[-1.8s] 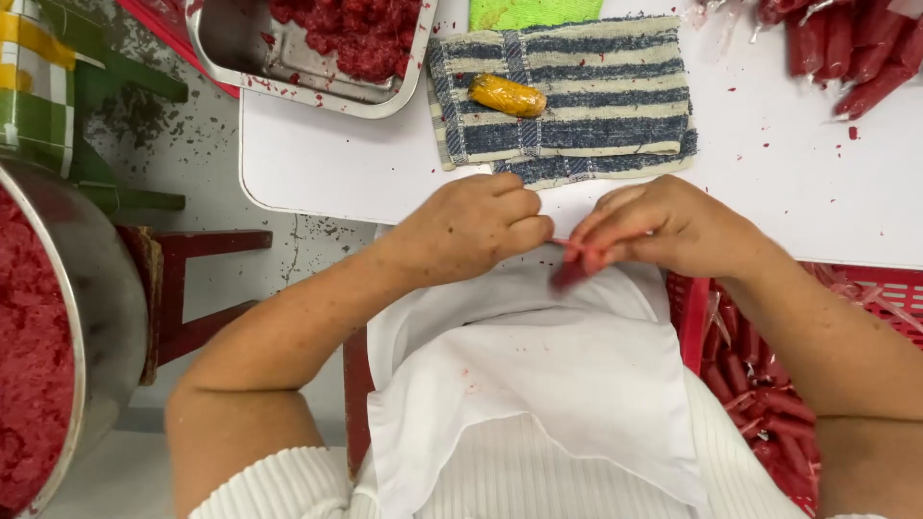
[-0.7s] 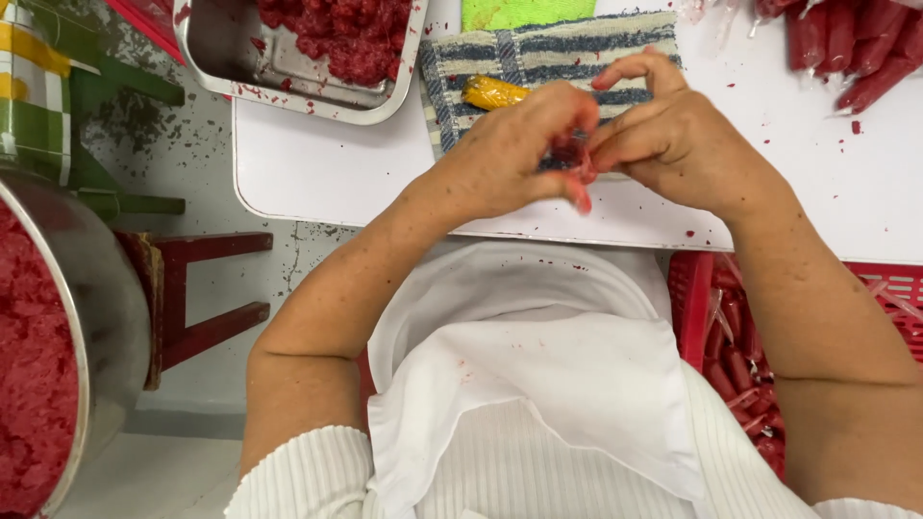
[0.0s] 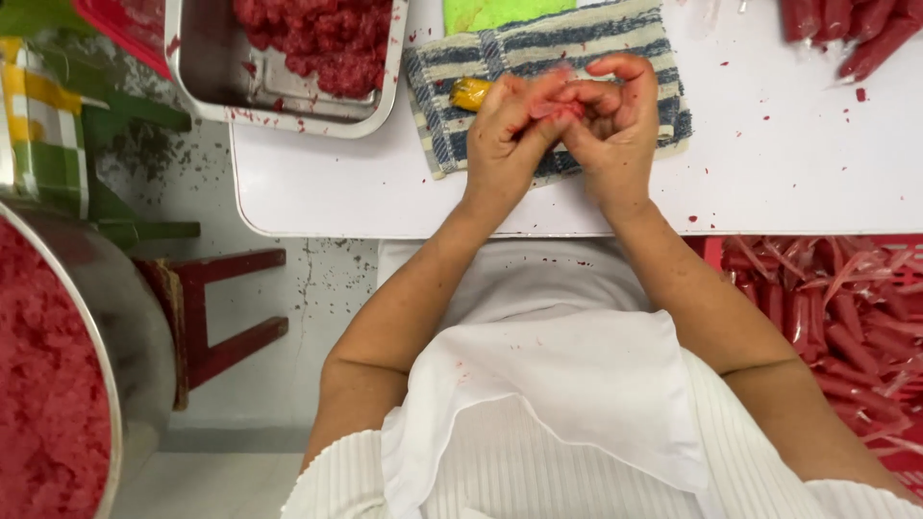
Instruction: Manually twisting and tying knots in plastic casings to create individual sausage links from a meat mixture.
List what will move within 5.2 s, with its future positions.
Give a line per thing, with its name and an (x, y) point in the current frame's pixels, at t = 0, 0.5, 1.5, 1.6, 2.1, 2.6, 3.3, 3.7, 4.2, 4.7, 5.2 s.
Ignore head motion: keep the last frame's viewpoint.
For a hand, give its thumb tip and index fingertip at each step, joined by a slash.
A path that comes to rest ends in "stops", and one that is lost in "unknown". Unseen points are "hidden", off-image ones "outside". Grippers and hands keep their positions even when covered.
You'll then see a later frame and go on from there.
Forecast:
red sausage in clear plastic casing: (565, 112) (707, 269) hidden hidden hidden hidden hidden hidden hidden hidden hidden
red sausage in clear plastic casing: hidden hidden (827, 152) (752, 132) (592, 184) (524, 164) (495, 176) (479, 191) (406, 223) (334, 284) (436, 248)
left hand: (565, 114)/(550, 66) (664, 123)/(660, 126) (630, 188)/(637, 106) (648, 210)/(657, 115) (595, 219)/(603, 139) (545, 180)/(539, 169) (526, 189)/(486, 198) (513, 205)/(496, 167) (427, 262)/(440, 224) (343, 285)/(340, 302) (459, 151)/(462, 175)
right hand: (558, 110)/(599, 72) (705, 272)/(691, 265) (850, 104)/(832, 81) (751, 131)/(790, 64) (675, 82)/(657, 84) (855, 54)/(788, 44) (535, 130)/(551, 153) (494, 148)/(492, 155) (435, 152)/(463, 149) outside (435, 139)/(429, 155)

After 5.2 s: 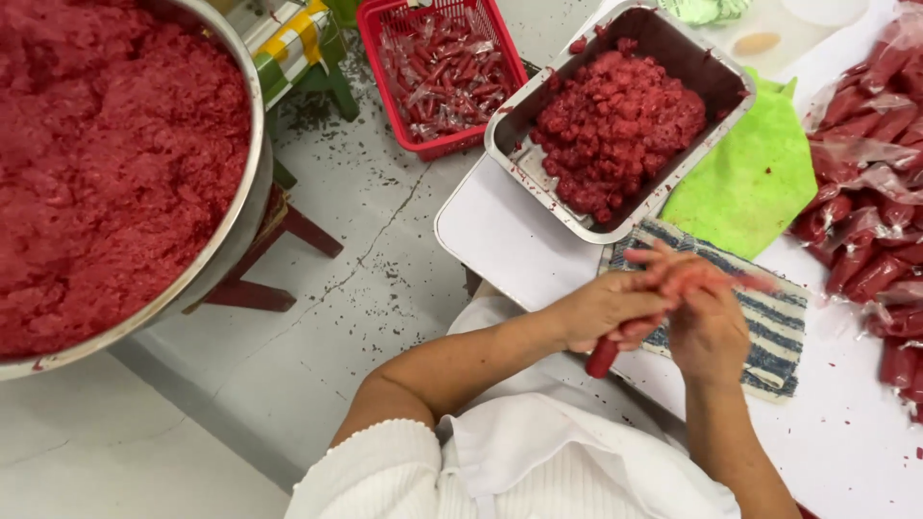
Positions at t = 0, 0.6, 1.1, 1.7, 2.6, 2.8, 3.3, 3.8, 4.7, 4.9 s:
red sausage in clear plastic casing: (607, 350) (661, 347) (722, 371) (706, 361) (651, 334) (640, 328) (623, 350) (673, 436) (736, 373) (742, 360)
left hand: (671, 301)/(657, 316) (798, 339)/(819, 338) (828, 335)/(834, 335) (815, 327)/(818, 331) (641, 334)/(644, 372) (623, 313)/(630, 334) (624, 336)/(629, 364) (656, 371)/(658, 385) (750, 361)/(734, 378) (757, 365)/(738, 368)
right hand: (684, 287)/(664, 292) (740, 324)/(736, 317) (762, 366)/(735, 366) (730, 330)/(704, 334) (649, 324)/(638, 318) (663, 318)/(641, 312) (626, 335)/(617, 319) (714, 425)/(713, 419) (760, 384)/(762, 372) (772, 375)/(750, 361)

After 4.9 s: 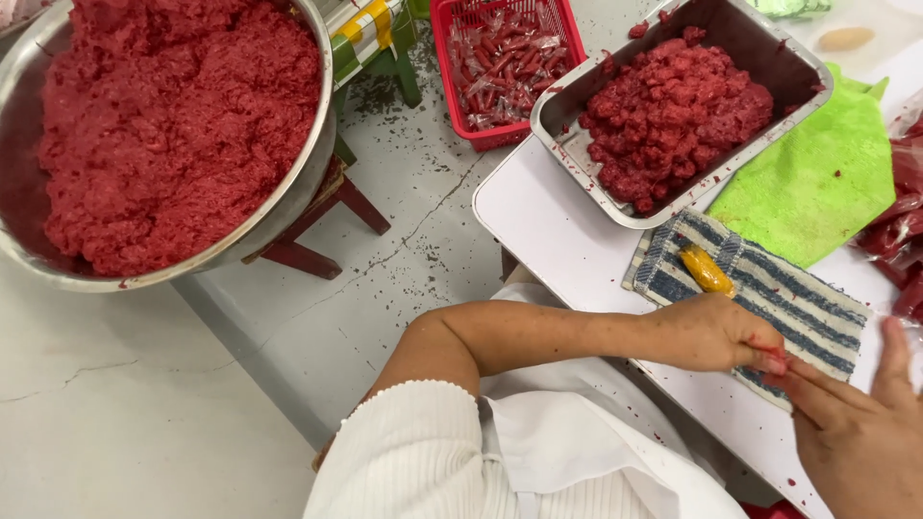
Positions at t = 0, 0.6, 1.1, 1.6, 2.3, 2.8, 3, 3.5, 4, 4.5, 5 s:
red sausage in clear plastic casing: (772, 362) (763, 352) (766, 333) (761, 326) (753, 397) hidden hidden hidden hidden hidden hidden
red sausage in clear plastic casing: hidden hidden hidden hidden hidden hidden outside outside (776, 357) (765, 352) (694, 347)
left hand: (784, 365)/(765, 369) (740, 375)/(745, 343) (762, 343)/(781, 308) (789, 326)/(823, 282) (773, 260)/(784, 271) (780, 334)/(800, 332) (755, 357)/(776, 354) (807, 324)/(832, 306) (846, 349)/(857, 310) (784, 382)/(739, 361) (704, 372)/(669, 348)
right hand: (804, 384)/(781, 366) (761, 366)/(745, 346) (747, 326)/(814, 325) (744, 319)/(783, 315) (784, 359)/(766, 372) outside outside outside outside (801, 352)/(797, 327) (743, 336)/(736, 355)

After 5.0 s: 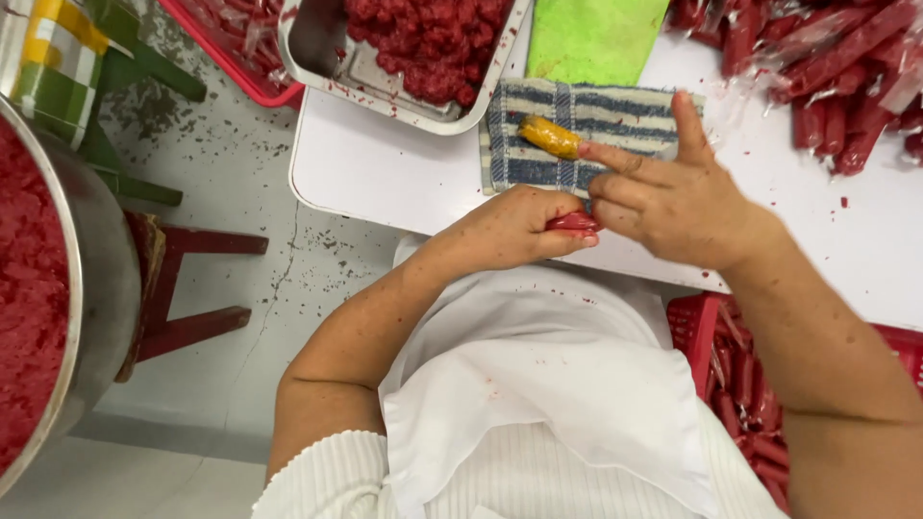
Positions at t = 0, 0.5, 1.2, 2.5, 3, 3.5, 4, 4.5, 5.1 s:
red sausage in clear plastic casing: (571, 222) (500, 208) (427, 232) (650, 159) (574, 189) (593, 185) (626, 156) (618, 199) (613, 198)
left hand: (590, 242)/(551, 237) (517, 209)/(480, 224) (439, 178)/(450, 204) (624, 189)/(639, 159) (565, 236)/(564, 246) (624, 186)/(631, 195) (630, 177)/(620, 204) (629, 240)/(624, 190) (625, 217)/(603, 187)
right hand: (607, 186)/(611, 206) (529, 167)/(551, 153) (471, 105)/outside (650, 165)/(654, 171) (587, 226)/(571, 232) (652, 173)/(650, 168) (652, 182)/(641, 189) (632, 204)/(618, 209) (622, 209)/(616, 197)

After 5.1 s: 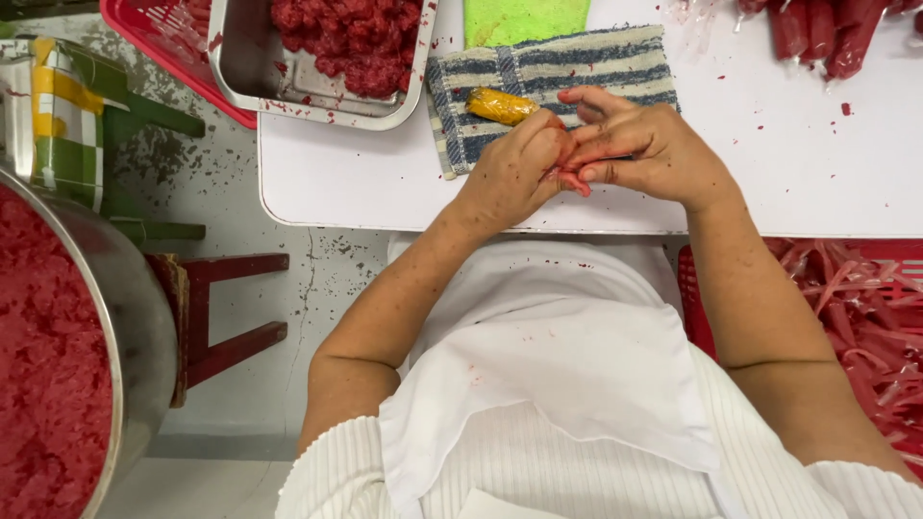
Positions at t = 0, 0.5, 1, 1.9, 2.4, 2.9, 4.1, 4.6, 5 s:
red sausage in clear plastic casing: (570, 167) (577, 140) (570, 207) hidden hidden hidden hidden hidden hidden
red sausage in clear plastic casing: hidden hidden hidden outside (811, 38) (621, 161) (584, 146) (568, 244) (558, 223)
left hand: (587, 185)/(561, 157) (578, 161)/(566, 111) (583, 179)/(588, 178) (589, 160)/(600, 146) (591, 132)/(607, 106) (616, 151)/(590, 51) (455, 152)/(503, 142) (535, 251)/(524, 251) (570, 198)/(579, 195)
right hand: (578, 177)/(570, 166) (577, 139)/(623, 98) (579, 203)/(564, 207) outside outside (644, 114)/(626, 127) (555, 158)/(553, 161) (571, 243)/(564, 245) (605, 191)/(597, 185)

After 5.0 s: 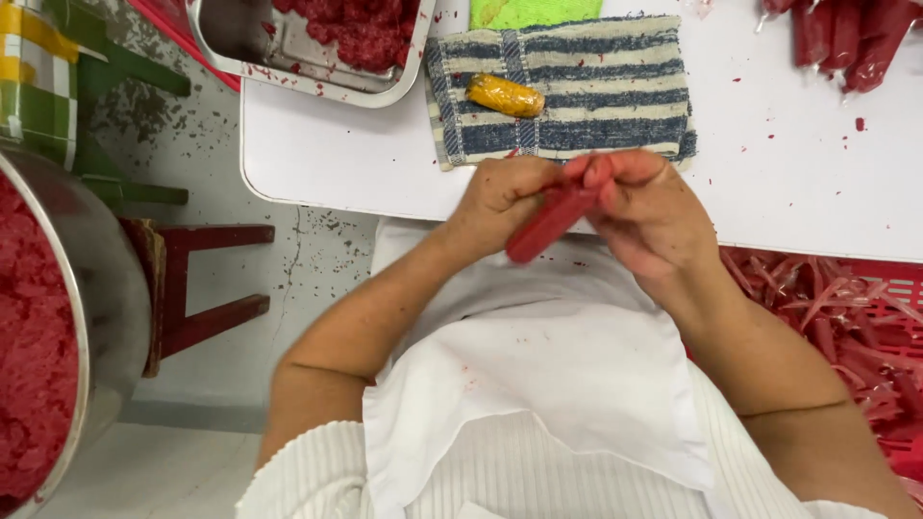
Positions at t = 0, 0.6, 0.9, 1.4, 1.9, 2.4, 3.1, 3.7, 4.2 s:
red sausage in clear plastic casing: (549, 222) (579, 93) (586, 108) (574, 144) (569, 151) (587, 116) (586, 146) hidden hidden
left hand: (564, 196)/(573, 193) (586, 130)/(580, 161) (574, 143)/(566, 163) (580, 128)/(568, 145) (594, 187)/(559, 143) (578, 153)/(574, 104) (590, 142)/(603, 136) (631, 145)/(655, 115) (609, 80)/outside
right hand: (601, 192)/(593, 185) (601, 126)/(596, 118) (612, 138)/(590, 156) (601, 153)/(582, 159) (591, 157)/(565, 149) (586, 100)/(606, 79) (564, 145)/(552, 132) (809, 283)/(840, 236) unknown

